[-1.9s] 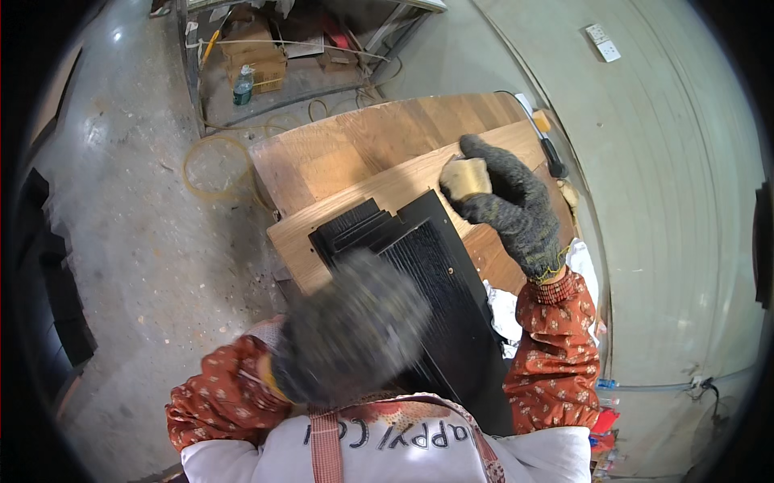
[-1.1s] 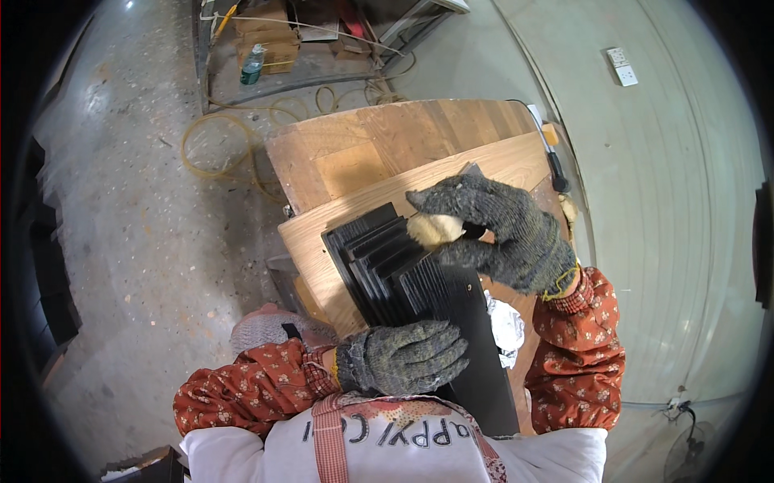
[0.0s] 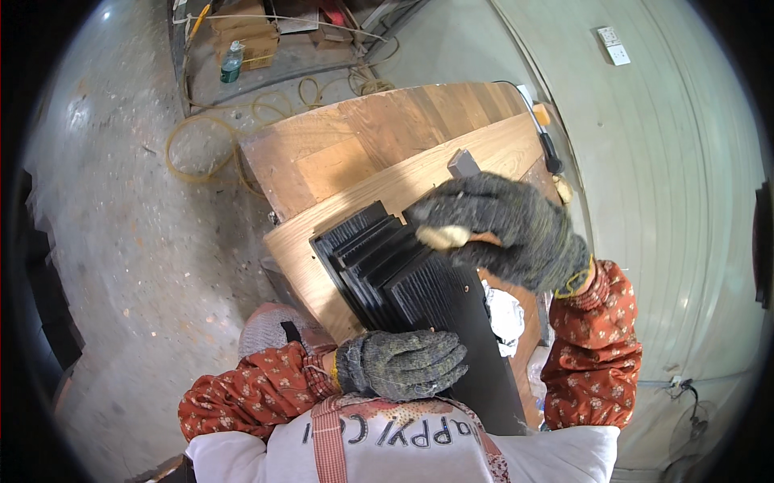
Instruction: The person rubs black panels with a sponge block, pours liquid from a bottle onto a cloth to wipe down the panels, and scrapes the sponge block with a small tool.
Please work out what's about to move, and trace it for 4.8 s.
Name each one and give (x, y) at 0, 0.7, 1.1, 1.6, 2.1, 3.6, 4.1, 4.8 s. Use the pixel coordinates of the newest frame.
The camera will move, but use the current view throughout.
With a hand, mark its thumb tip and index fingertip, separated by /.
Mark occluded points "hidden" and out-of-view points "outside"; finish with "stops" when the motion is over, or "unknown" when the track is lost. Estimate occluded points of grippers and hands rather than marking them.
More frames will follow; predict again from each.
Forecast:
yellow sponge block: (443, 237) (388, 298) (398, 237) (517, 200) (531, 340) (429, 279) (392, 259) (465, 272)
left hand: (431, 372)/(461, 363) (431, 370)/(463, 358) (432, 368)/(464, 355) (421, 359)/(454, 347) (458, 177)/(462, 160) (455, 207)/(456, 213) (463, 226)/(461, 226) (427, 181)/(444, 187)
right hand: (453, 256)/(424, 215) (409, 304)/(354, 278) (408, 256)/(362, 216) (510, 233)/(526, 164) (521, 355)/(544, 325) (397, 300)/(430, 275) (363, 281)/(393, 245) (437, 295)/(496, 256)

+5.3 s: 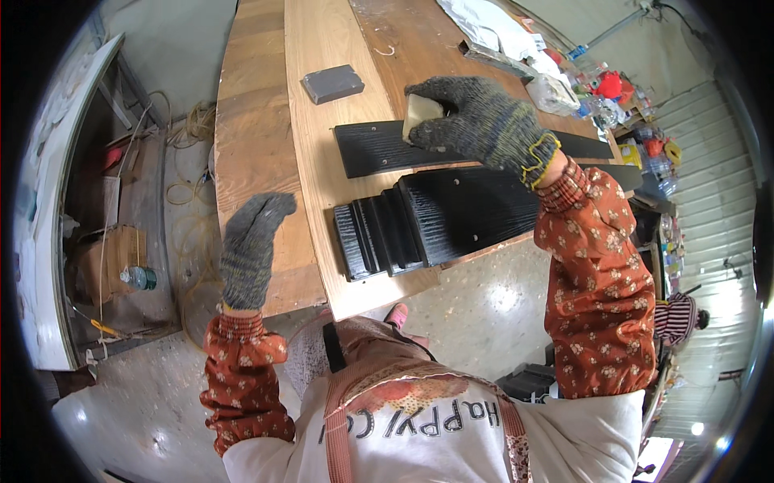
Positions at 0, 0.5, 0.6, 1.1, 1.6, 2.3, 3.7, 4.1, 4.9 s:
yellow sponge block: (421, 117) (522, 144) (473, 149) (485, 149) (591, 145) (588, 146) (579, 138) (579, 138) (473, 101)
crumpled white cloth: (481, 112) (481, 112) (481, 112) (481, 112) (481, 112) (511, 76) (380, 257) (327, 324) (363, 365)
left hand: (276, 224)/(289, 203) (278, 214)/(294, 204) (296, 205)/(313, 197) (350, 164)/(355, 158) (511, 124)/(508, 101) (516, 93)/(495, 73) (396, 274)/(374, 270) (332, 323)/(300, 324) (377, 369)/(337, 392)
right hand: (416, 141)/(415, 96) (515, 161)/(522, 124) (471, 170)/(471, 125) (484, 166)/(486, 125) (589, 147)/(590, 139) (588, 151)/(589, 138) (583, 143)/(577, 131) (584, 142)/(577, 132) (481, 121)/(462, 87)

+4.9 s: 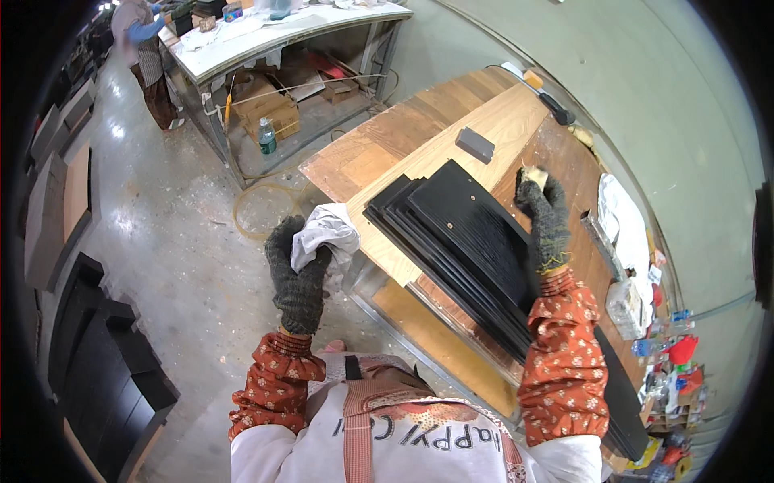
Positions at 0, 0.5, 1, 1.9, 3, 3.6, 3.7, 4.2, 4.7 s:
yellow sponge block: (533, 178) (519, 190) (525, 198) (523, 198) (519, 196) (518, 193) (515, 193) (518, 193) (540, 213)
crumpled white cloth: (327, 234) (359, 246) (418, 131) (449, 170) stops
grey sanding block: (475, 145) (475, 145) (475, 145) (475, 147) (368, 212) (343, 182) (357, 210) (358, 173) (408, 136)
left hand: (328, 246)/(296, 224) (358, 261)/(352, 233) (414, 129)/(413, 112) (471, 155)/(483, 133) (379, 241)/(382, 201) (368, 210)/(341, 173) (377, 231)/(361, 187) (374, 195)/(361, 154) (429, 145)/(438, 127)
right hand: (528, 187)/(534, 170) (517, 195)/(519, 183) (525, 201)/(532, 192) (514, 202)/(529, 196) (517, 196)/(520, 193) (512, 191)/(523, 188) (510, 192)/(520, 187) (510, 192)/(523, 187) (537, 213)/(547, 207)

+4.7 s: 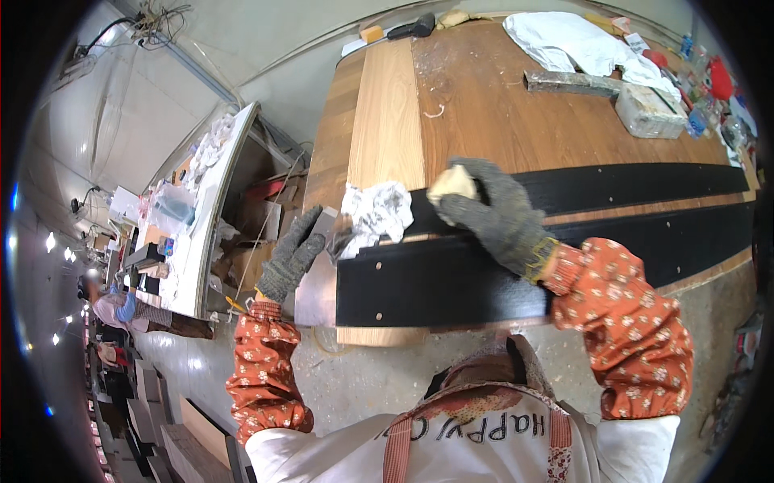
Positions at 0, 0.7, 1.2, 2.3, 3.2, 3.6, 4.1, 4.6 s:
yellow sponge block: (451, 188) (533, 150) (512, 148) (450, 203) (499, 171) (411, 194) (384, 227) (385, 228)
crumpled white cloth: (375, 214) (382, 211) (294, 234) (330, 307) (353, 213) (335, 221) (320, 239) (318, 247)
grey sanding block: (322, 227) (529, 110) stops
left hand: (326, 234)/(321, 207) (377, 239)/(369, 208) (286, 246)/(273, 224) (318, 312)/(303, 309) (378, 234)/(376, 225) (385, 232)/(376, 216) (368, 228)/(359, 217) (360, 227)/(351, 215)
right hand: (442, 201)/(457, 167) (523, 157)/(529, 148) (509, 150)/(507, 157) (454, 217)/(442, 194) (496, 183)/(500, 165) (413, 210)/(409, 175) (396, 236)/(372, 217) (402, 236)/(372, 219)

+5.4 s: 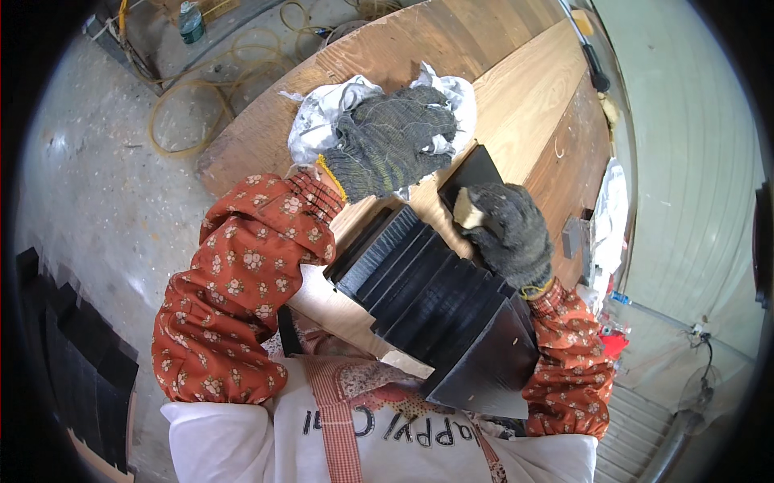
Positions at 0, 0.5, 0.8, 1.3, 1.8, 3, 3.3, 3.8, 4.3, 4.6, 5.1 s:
yellow sponge block: (467, 210) (461, 200) (462, 198) (503, 166) (504, 145) (573, 293) (573, 292) (570, 286) (575, 288) (570, 288) (568, 286)
crumpled white cloth: (381, 121) (396, 122) (384, 118) (392, 119) (390, 119) (482, 121) (487, 128) (488, 128) (425, 90) (490, 199) (480, 120)
left hand: (432, 154)/(448, 128) (455, 153)/(462, 130) (447, 147)/(457, 121) (445, 145)/(448, 116) (438, 148)/(439, 119) (495, 147)/(512, 125) (486, 154)/(487, 149) (506, 140)/(524, 140) (437, 99)/(458, 104) (473, 232)/(493, 238) (446, 142)/(476, 146)
right hand: (473, 229)/(473, 191) (470, 218)/(466, 184) (462, 220)/(465, 176) (485, 180)/(506, 145) (491, 156)/(513, 128) (560, 301)/(588, 281) (560, 297)/(589, 284) (558, 291)/(587, 276) (563, 294)/(591, 279) (560, 294)/(585, 280) (554, 294)/(585, 276)

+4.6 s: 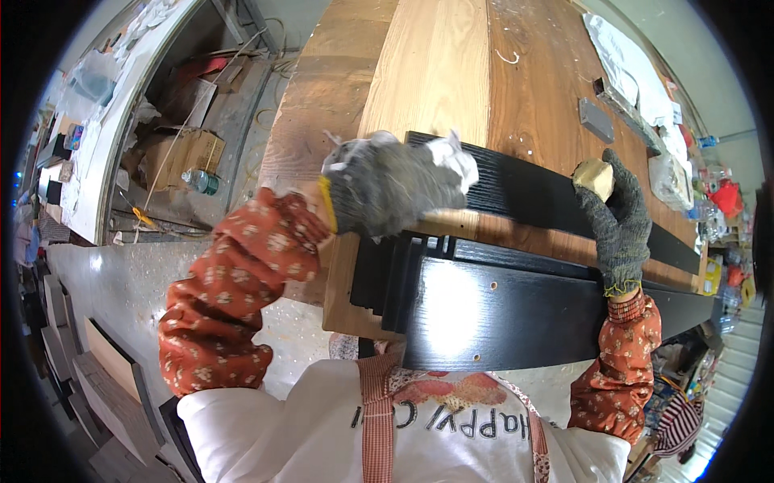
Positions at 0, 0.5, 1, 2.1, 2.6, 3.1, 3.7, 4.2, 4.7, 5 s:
yellow sponge block: (593, 179) (584, 180) (422, 196) (641, 195) (638, 192) (637, 193) (634, 183) (622, 170) (616, 156) (613, 160)
crumpled white cloth: (429, 167) (363, 123) (288, 180) (404, 103) (345, 159) (229, 227) (248, 247) (264, 301) (257, 372) (343, 379)
left hand: (436, 204)/(462, 194) (358, 160)/(378, 142) (293, 203)/(288, 168) (404, 118)/(419, 93) (360, 160)/(365, 145) (259, 219)/(268, 203) (256, 274)/(245, 221) (252, 343)/(236, 316) (242, 374)/(231, 363) (352, 385)/(324, 365)
right hand: (584, 193)/(605, 159) (574, 199)/(597, 155) (439, 208)/(411, 182) (633, 199)/(650, 181) (631, 199)/(648, 177) (633, 201)/(645, 179) (630, 192)/(641, 167) (614, 179)/(623, 154) (608, 170)/(606, 150) (609, 165)/(608, 147)

